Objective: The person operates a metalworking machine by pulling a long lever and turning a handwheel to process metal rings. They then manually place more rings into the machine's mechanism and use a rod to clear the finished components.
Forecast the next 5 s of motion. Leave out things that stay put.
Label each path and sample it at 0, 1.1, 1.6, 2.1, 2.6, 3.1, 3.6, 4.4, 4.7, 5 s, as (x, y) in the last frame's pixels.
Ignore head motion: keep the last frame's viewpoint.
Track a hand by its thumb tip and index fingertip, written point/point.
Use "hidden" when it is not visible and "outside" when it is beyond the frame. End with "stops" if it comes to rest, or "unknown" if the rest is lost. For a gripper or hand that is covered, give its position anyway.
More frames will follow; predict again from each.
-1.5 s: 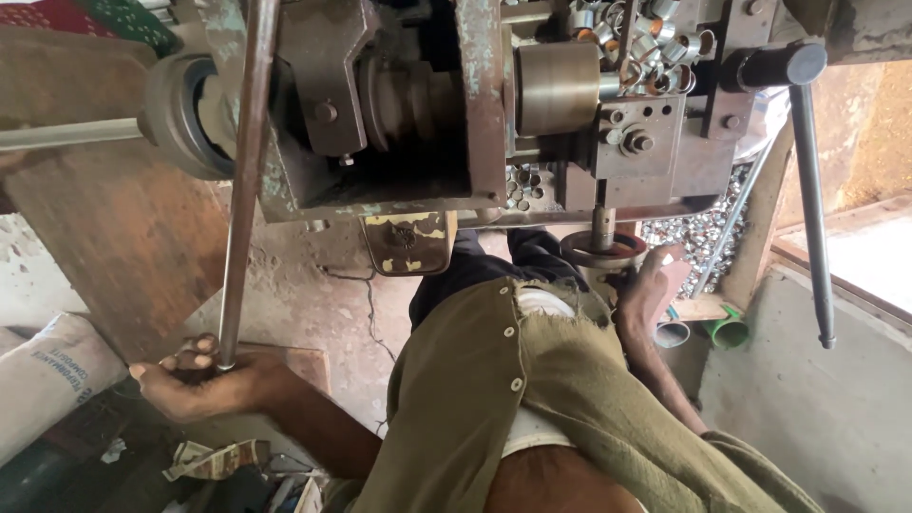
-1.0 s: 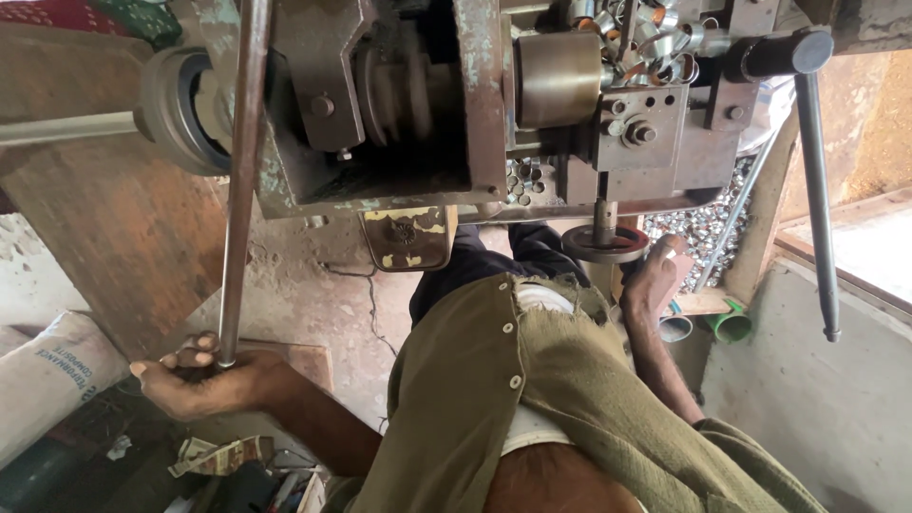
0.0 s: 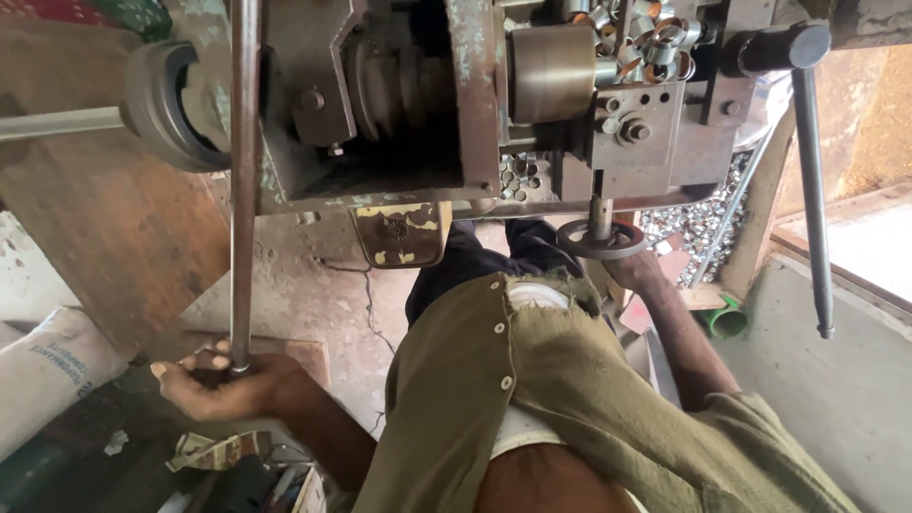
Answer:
left hand: (216, 345)/(162, 374) (194, 347)/(139, 376) (197, 347)/(143, 375) (207, 343)/(155, 370) (193, 345)/(142, 373) (196, 344)/(146, 373) (199, 345)/(147, 373) (208, 342)/(159, 373) (218, 346)/(176, 373) (196, 341)/(146, 372)
right hand: (584, 244)/(569, 237) (670, 234)/(627, 248) (574, 251)/(587, 236) (566, 273)/(570, 241) (583, 262)/(581, 243) (649, 236)/(616, 246) (673, 235)/(632, 262) (599, 265)/(592, 253) (591, 245)/(569, 240) (601, 265)/(599, 244)

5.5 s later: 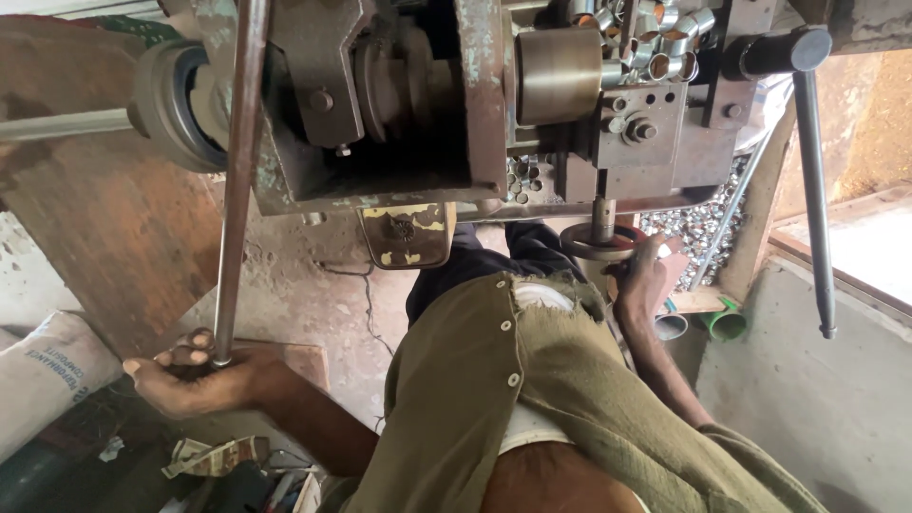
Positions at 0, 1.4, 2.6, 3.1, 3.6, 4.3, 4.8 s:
left hand: (188, 336)/(143, 366) (210, 343)/(169, 365) (201, 334)/(148, 368) stops
right hand: (657, 238)/(620, 240) (575, 246)/(569, 244) (677, 237)/(634, 247) (634, 243)/(622, 259) (604, 269)/(596, 258) (621, 256)/(615, 235) (663, 233)/(626, 232)

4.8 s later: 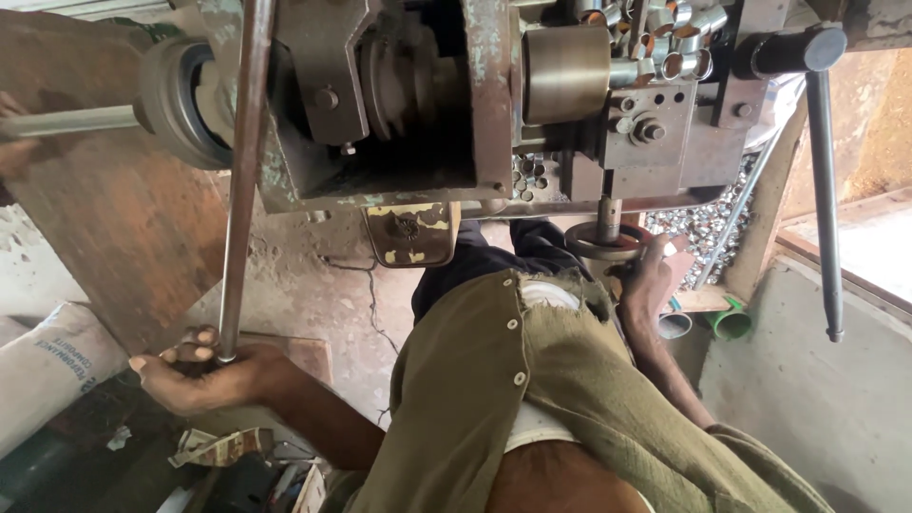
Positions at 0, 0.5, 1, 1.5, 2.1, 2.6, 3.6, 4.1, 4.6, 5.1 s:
long steel lever: (244, 178) (245, 180) (249, 177) (251, 175) (269, 190) (310, 219) (310, 232) (313, 234) (316, 219) (319, 222)
round metal handwheel: (608, 241) (609, 241) (613, 238) (610, 241) (596, 234) (597, 257) stops
pile of shiny metal rings: (673, 43) (673, 43) (673, 43) (673, 43) (673, 43) (673, 43) (671, 13) (659, 15) stops
left hand: (202, 335)/(147, 365) (203, 335)/(149, 364) (208, 333)/(156, 358) (204, 328)/(158, 353) (216, 345)/(228, 335) (330, 316)/(308, 289) (331, 325)/(319, 301) (331, 323)/(319, 298) (335, 315)/(321, 292) (339, 317)/(324, 293)
right hand: (665, 238)/(628, 235) (681, 237)/(637, 269) (625, 241)/(610, 244) (580, 267)/(585, 236) (587, 246)/(575, 231) (689, 182)/(705, 142) (688, 83)/outside (681, 56)/outside (683, 67)/outside (661, 40)/outside

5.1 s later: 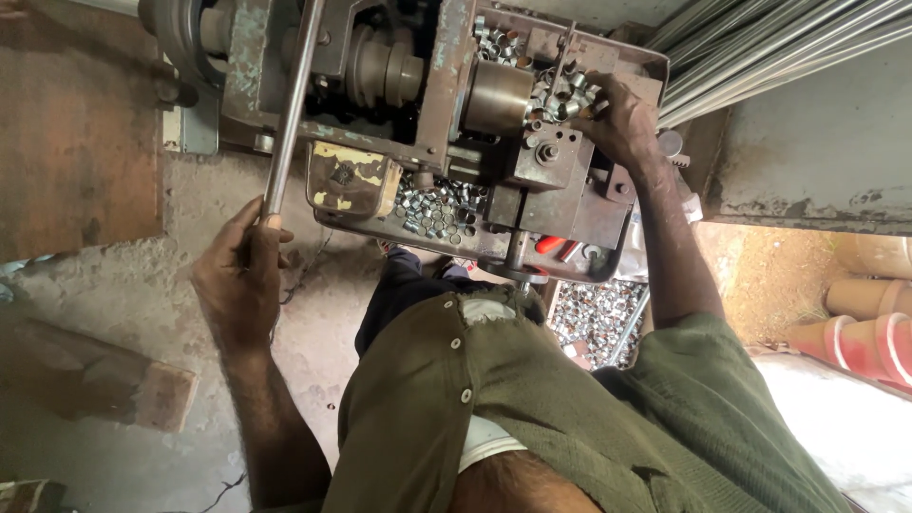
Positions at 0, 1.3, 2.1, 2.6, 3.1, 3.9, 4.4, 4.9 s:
right hand: (570, 125)/(591, 76) (593, 109)/(589, 101) (624, 94)/(629, 81) (581, 155)/(599, 64) (565, 126)/(577, 81) (584, 109)/(588, 91) (558, 115)/(574, 85) (571, 100)/(570, 91)

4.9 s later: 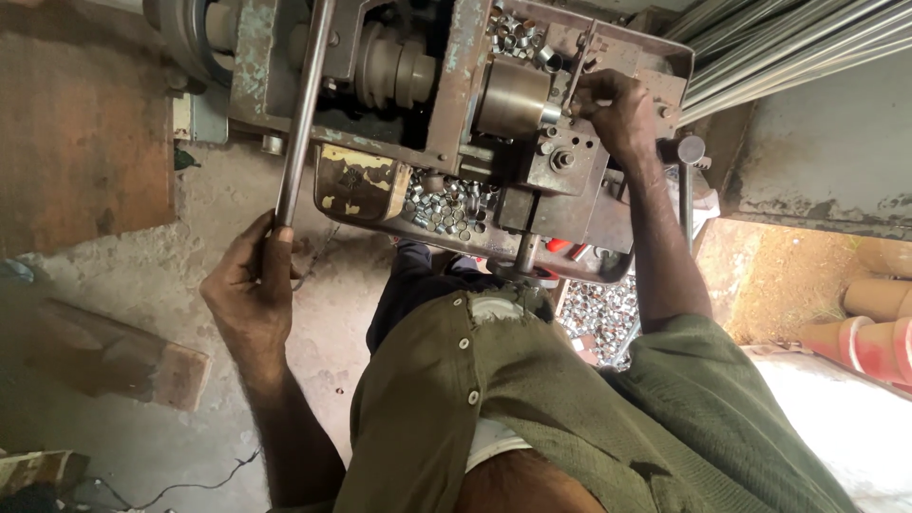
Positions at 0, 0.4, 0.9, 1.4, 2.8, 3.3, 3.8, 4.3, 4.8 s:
long steel lever: (302, 121) (303, 123) (300, 124) (304, 137) (442, 46) (455, 41) (482, 47) (491, 29) (537, 44)
left hand: (286, 232)/(274, 212) (285, 232)/(276, 213) (283, 235)/(273, 216) (285, 231)/(272, 215) (340, 242)/(319, 198) (350, 232)/(327, 198) (356, 240)/(342, 191) (374, 236)/(352, 179) (407, 235)/(401, 184)
right hand: (584, 94)/(583, 84) (577, 87)/(573, 80) (562, 99)/(551, 79) (593, 91)/(574, 88) (495, 194)/(502, 178) (499, 171)/(495, 148) (523, 177)/(519, 162) (520, 156)/(534, 152) (526, 191)/(541, 181)

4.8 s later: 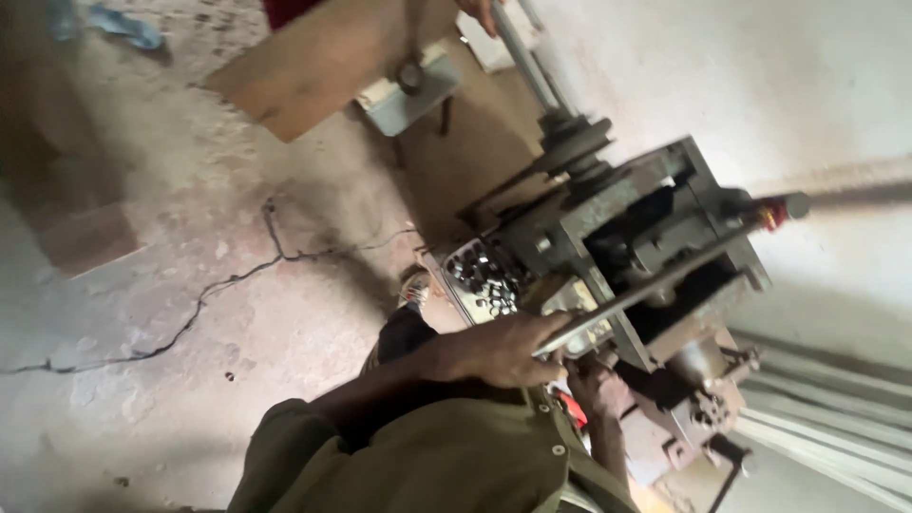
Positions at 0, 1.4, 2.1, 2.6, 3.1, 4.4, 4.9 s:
long steel lever: (660, 284) (638, 305) (642, 266) (648, 226) (626, 256) (626, 256) (635, 249)
left hand: (557, 374)/(572, 329) (223, 132)/(268, 69) (559, 412)/(573, 393) (527, 308)/(531, 298) (372, 316)/(394, 235) (562, 364)/(505, 288) (549, 336)/(537, 254)
right hand: (568, 358)/(579, 359) (578, 355)/(595, 356) (567, 349)/(584, 344) (561, 340)/(577, 326) (561, 344)/(583, 329) (552, 349)/(568, 336) (554, 347)/(569, 341)

